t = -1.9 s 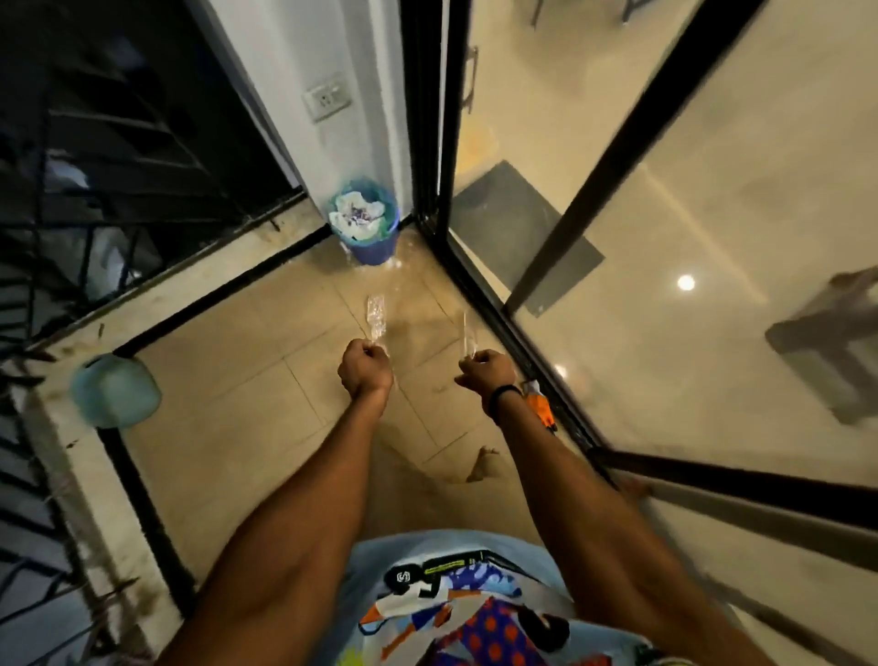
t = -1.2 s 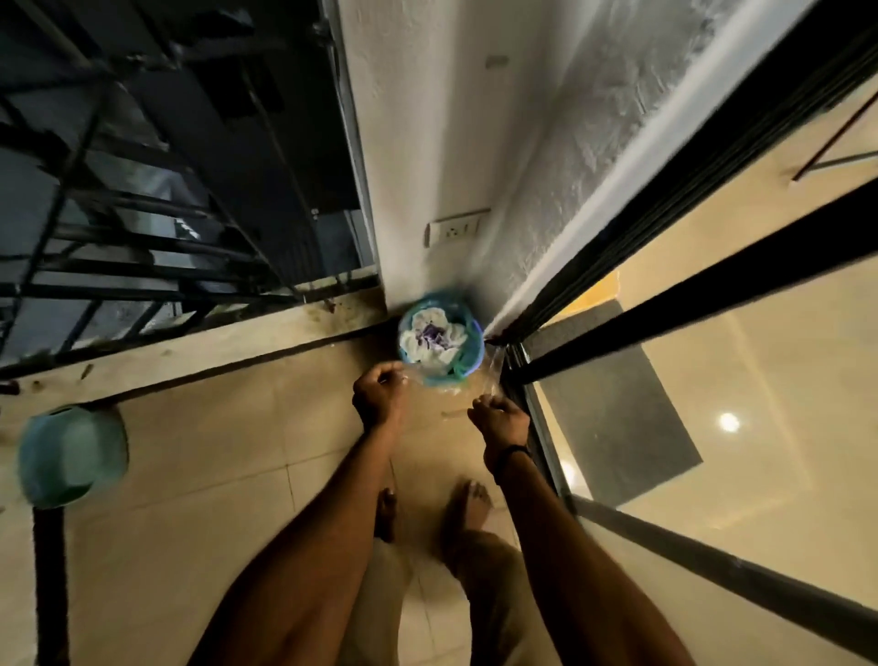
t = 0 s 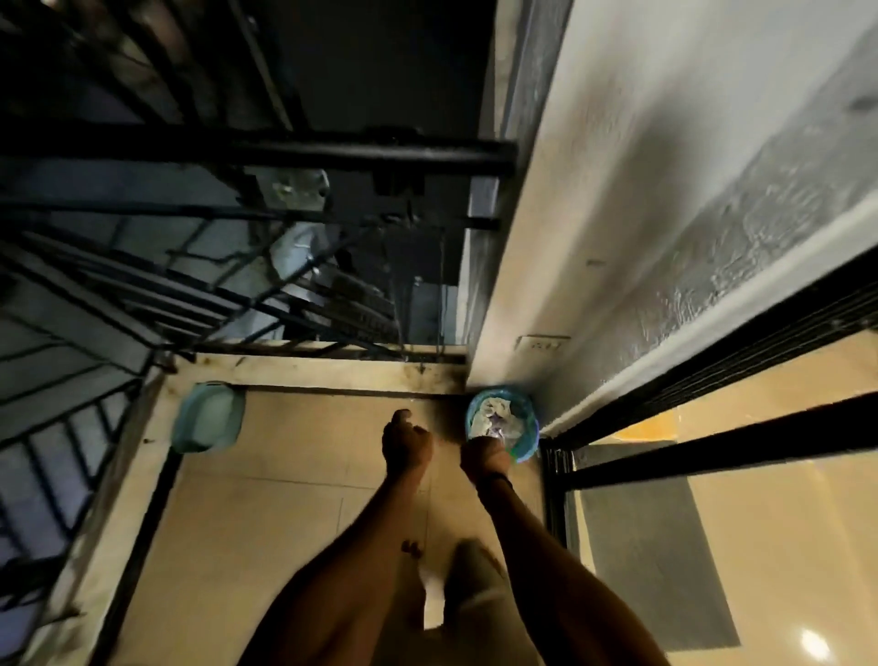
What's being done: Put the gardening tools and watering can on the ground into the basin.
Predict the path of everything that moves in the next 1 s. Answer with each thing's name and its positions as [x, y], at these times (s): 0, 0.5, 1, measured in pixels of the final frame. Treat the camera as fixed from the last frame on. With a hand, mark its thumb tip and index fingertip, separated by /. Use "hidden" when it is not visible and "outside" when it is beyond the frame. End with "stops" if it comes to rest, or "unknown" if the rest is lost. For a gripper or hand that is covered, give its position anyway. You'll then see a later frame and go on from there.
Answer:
left hand: [409, 433]/[403, 415] [183, 653]/[165, 637] outside
right hand: [471, 435]/[468, 446] [254, 572]/[271, 581] outside

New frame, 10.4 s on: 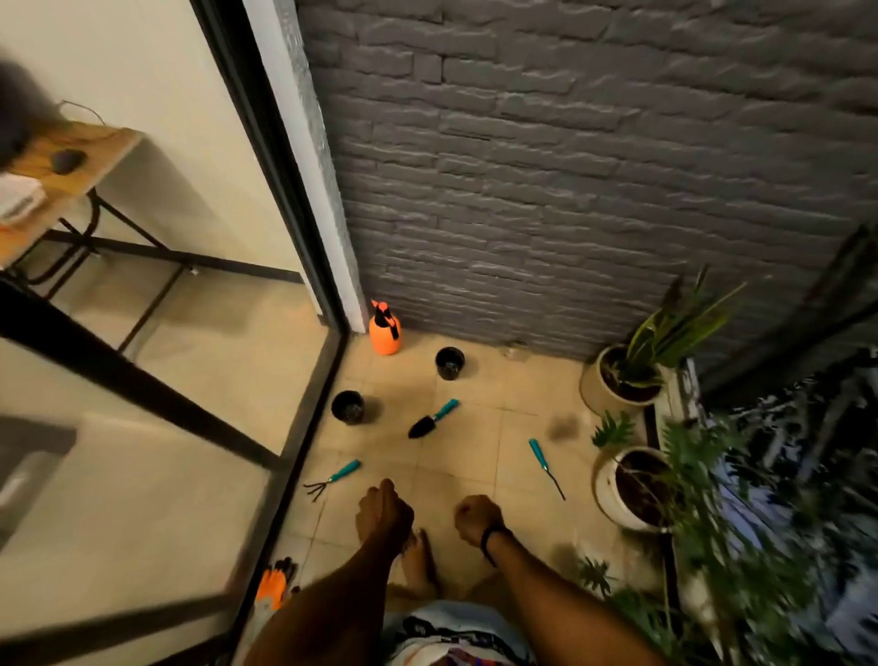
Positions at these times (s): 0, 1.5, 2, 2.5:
orange pump spray bottle: [386, 331] hidden [391, 346] [377, 387]
right hand: [463, 509]/[457, 522] [413, 345]/[412, 352] [390, 287]/[390, 271] [407, 309]/[399, 317]

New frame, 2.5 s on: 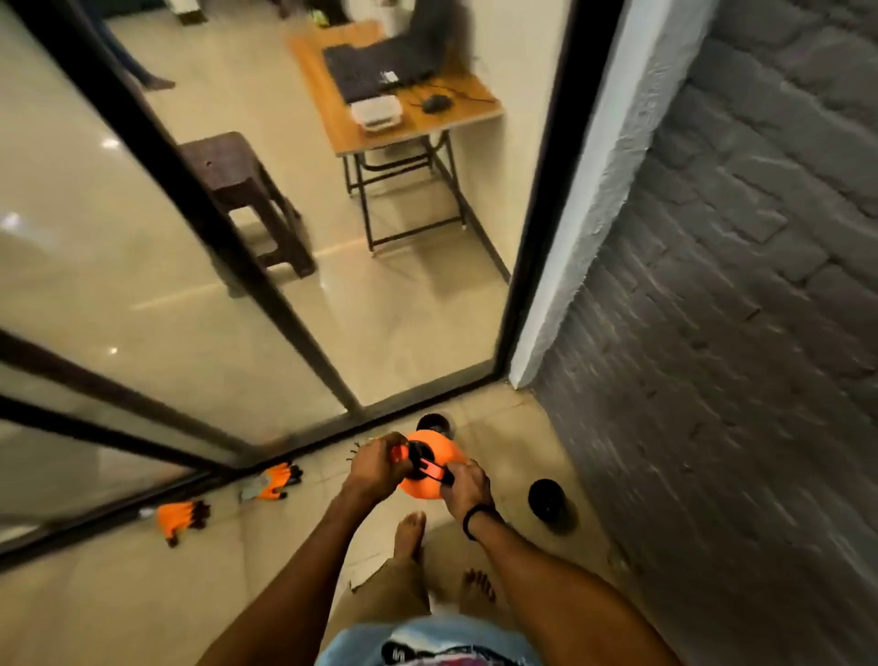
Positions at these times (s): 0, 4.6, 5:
orange pump spray bottle: [428, 464] outside outside
right hand: [456, 473]/[449, 466] outside outside

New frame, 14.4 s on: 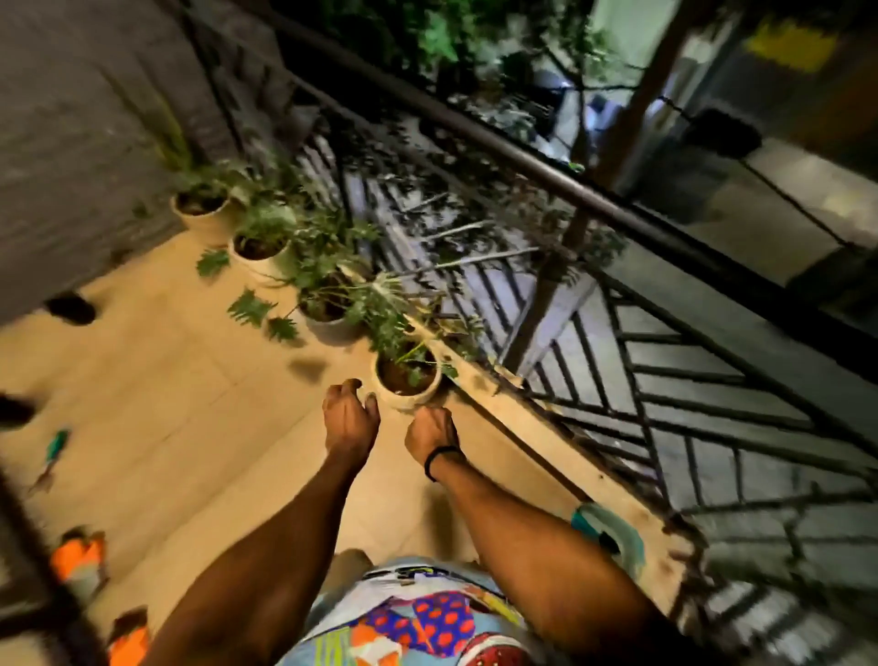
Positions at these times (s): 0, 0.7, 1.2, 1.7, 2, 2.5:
left hand: [366, 399]/[354, 390] [20, 440]/outside outside outside [23, 464]/outside [24, 483]/[26, 483]
right hand: [417, 426]/[415, 424] [104, 389]/[109, 385] outside outside [38, 428]/[26, 426] [53, 435]/[44, 443]

